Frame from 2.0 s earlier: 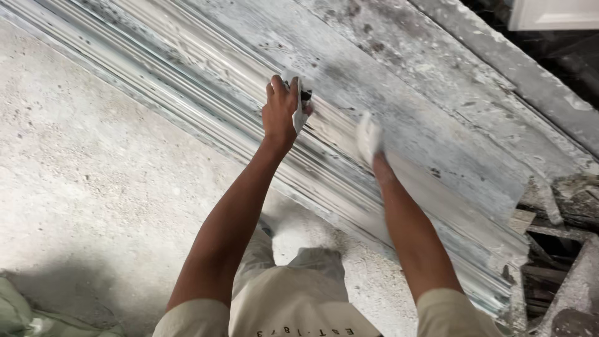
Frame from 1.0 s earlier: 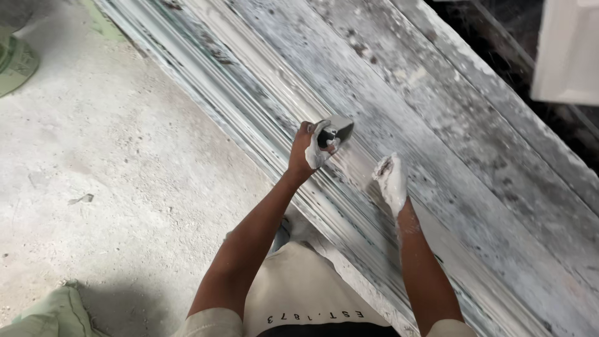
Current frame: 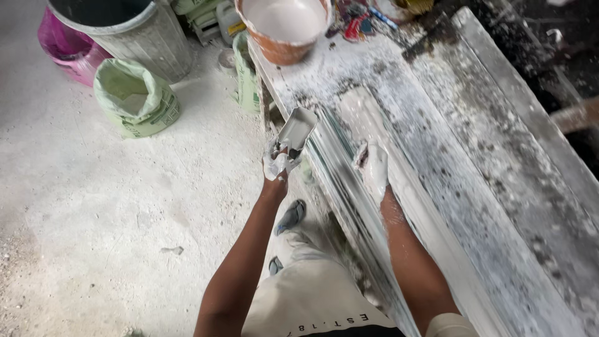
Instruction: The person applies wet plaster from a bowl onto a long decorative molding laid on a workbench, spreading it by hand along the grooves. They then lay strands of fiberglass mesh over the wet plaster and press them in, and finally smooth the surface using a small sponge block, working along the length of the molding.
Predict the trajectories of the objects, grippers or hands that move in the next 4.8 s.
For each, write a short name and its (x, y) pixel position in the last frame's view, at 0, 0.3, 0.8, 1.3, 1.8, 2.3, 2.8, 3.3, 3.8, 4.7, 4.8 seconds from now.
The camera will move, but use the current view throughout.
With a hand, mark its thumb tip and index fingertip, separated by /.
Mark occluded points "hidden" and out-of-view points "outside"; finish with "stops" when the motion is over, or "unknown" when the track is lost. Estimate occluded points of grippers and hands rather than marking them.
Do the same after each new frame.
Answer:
small plaster-coated rectangular scoop: (296, 133) (269, 92) (285, 29) (295, 47) (323, 41) (329, 119) (318, 111) (353, 159) (441, 293) outside outside
left hand: (286, 152)/(274, 133) (259, 110)/(247, 96) (280, 39)/(288, 11) (298, 41)/(302, 34) (305, 22)/(313, 36) (319, 105)/(324, 104) (310, 105)/(320, 94) (347, 154)/(357, 141) (445, 279)/(450, 272) outside outside
right hand: (374, 138)/(362, 153) (339, 89)/(332, 102) (358, 118)/(348, 126) (386, 189)/(369, 193) (388, 225)/(372, 227) (387, 267)/(370, 267) (382, 272)/(365, 269) (392, 329)/(375, 328) outside outside outside

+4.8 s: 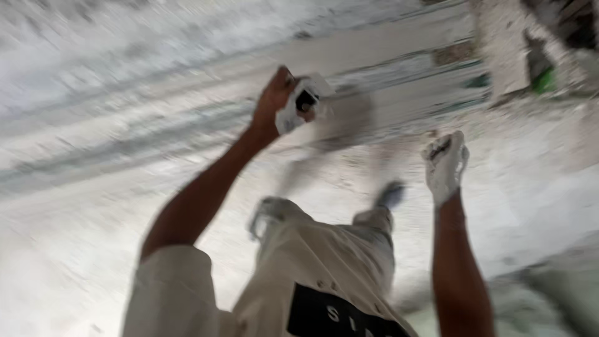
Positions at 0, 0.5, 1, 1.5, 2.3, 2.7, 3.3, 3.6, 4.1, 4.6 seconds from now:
small plaster-coated rectangular scoop: (311, 95) (470, 79) (421, 100) (321, 124) (57, 201) outside outside outside outside outside
left hand: (311, 111)/(309, 83) (470, 89)/(469, 52) (431, 99)/(416, 71) (322, 124)/(297, 116) (73, 204)/(32, 196) outside outside outside outside outside
right hand: (459, 128)/(447, 144) (477, 65)/(456, 72) (456, 89)/(440, 100) (502, 41)/(483, 52) (141, 141)/(141, 149) outside/(19, 188) outside outside outside outside

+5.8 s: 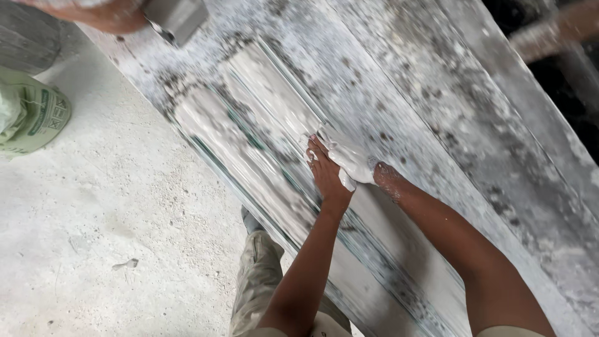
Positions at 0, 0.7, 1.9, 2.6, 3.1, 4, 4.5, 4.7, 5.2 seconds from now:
left hand: (353, 165)/(318, 131) outside/(480, 320) outside outside outside outside (228, 304)/(227, 250) (192, 225)/(190, 189) (208, 132)/(178, 100)
right hand: (327, 153)/(320, 129) outside/(473, 312) outside outside outside (426, 307)/(434, 331) (279, 173)/(278, 196) (221, 107)/(218, 136) (218, 44)/(199, 57)

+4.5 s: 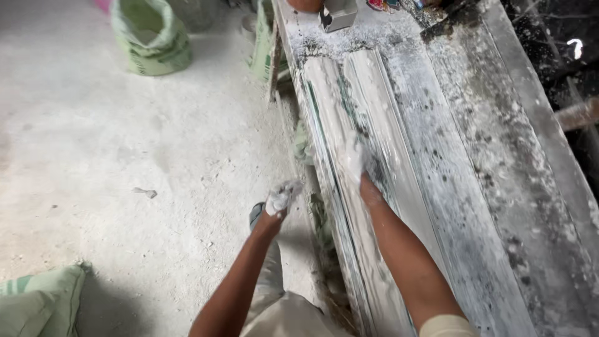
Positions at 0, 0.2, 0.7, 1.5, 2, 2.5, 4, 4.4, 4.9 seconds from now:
left hand: (288, 196)/(296, 170) (292, 132)/(293, 119) (325, 92)/(317, 65) (365, 169)/(342, 129) (419, 332)/(391, 294) outside outside outside outside
right hand: (359, 140)/(349, 156) (347, 77)/(333, 94) (364, 44)/(347, 46) (347, 145)/(347, 130) (394, 322)/(386, 293) outside outside outside outside

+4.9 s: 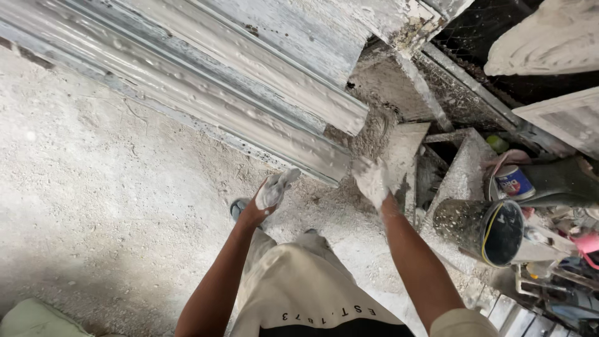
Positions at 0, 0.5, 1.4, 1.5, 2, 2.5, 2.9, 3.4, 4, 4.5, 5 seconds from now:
long grooved cornice mold: (173, 89) (173, 89) (191, 103) (190, 102) (189, 101) (220, 115) (220, 115) (220, 115) (220, 115) (220, 115) hidden
long grooved cornice mold: (239, 56) (239, 56) (239, 56) (239, 56) (239, 56) (179, 42) (173, 45) (178, 49) (204, 26) (204, 26) hidden
left hand: (281, 204)/(287, 170) (321, 208)/(309, 175) (311, 166)/(302, 166) (310, 167)/(300, 167) (313, 170)/(304, 167) (327, 106)/(328, 103) (320, 111)/(321, 109) (334, 112)/(324, 114) (363, 173)/(351, 156) (417, 265)/(415, 248) outside
right hand: (373, 149)/(365, 156) (344, 136)/(332, 141) (313, 142)/(309, 140) (314, 144)/(310, 143) (335, 134)/(332, 137) (329, 98)/(328, 92) (328, 99)/(332, 97) (330, 97)/(335, 98) (395, 136)/(390, 143) (448, 292)/(441, 285) outside

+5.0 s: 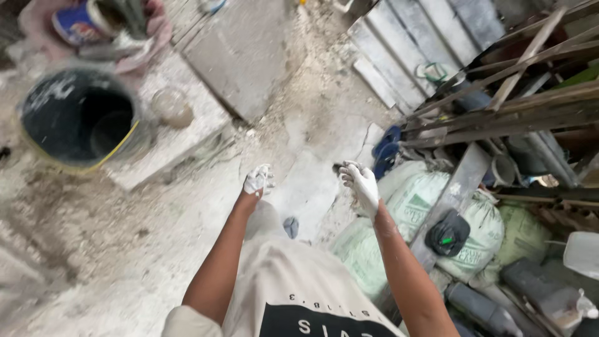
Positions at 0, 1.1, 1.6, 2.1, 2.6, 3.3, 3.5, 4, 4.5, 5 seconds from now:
left hand: (268, 171)/(270, 164) outside (408, 47)/(393, 53) (397, 15)/(385, 22) (331, 31)/(323, 37) (306, 65)/(299, 69) (305, 51)/(297, 55) (296, 25)/(290, 31) (292, 31)/(286, 41) (310, 27)/(302, 35)
right hand: (350, 164)/(344, 161) outside outside outside (332, 33)/(328, 38) (318, 41)/(316, 38) (299, 52)/(297, 52) (293, 21)/(289, 30) (298, 40)/(296, 47) (293, 46)/(297, 52)

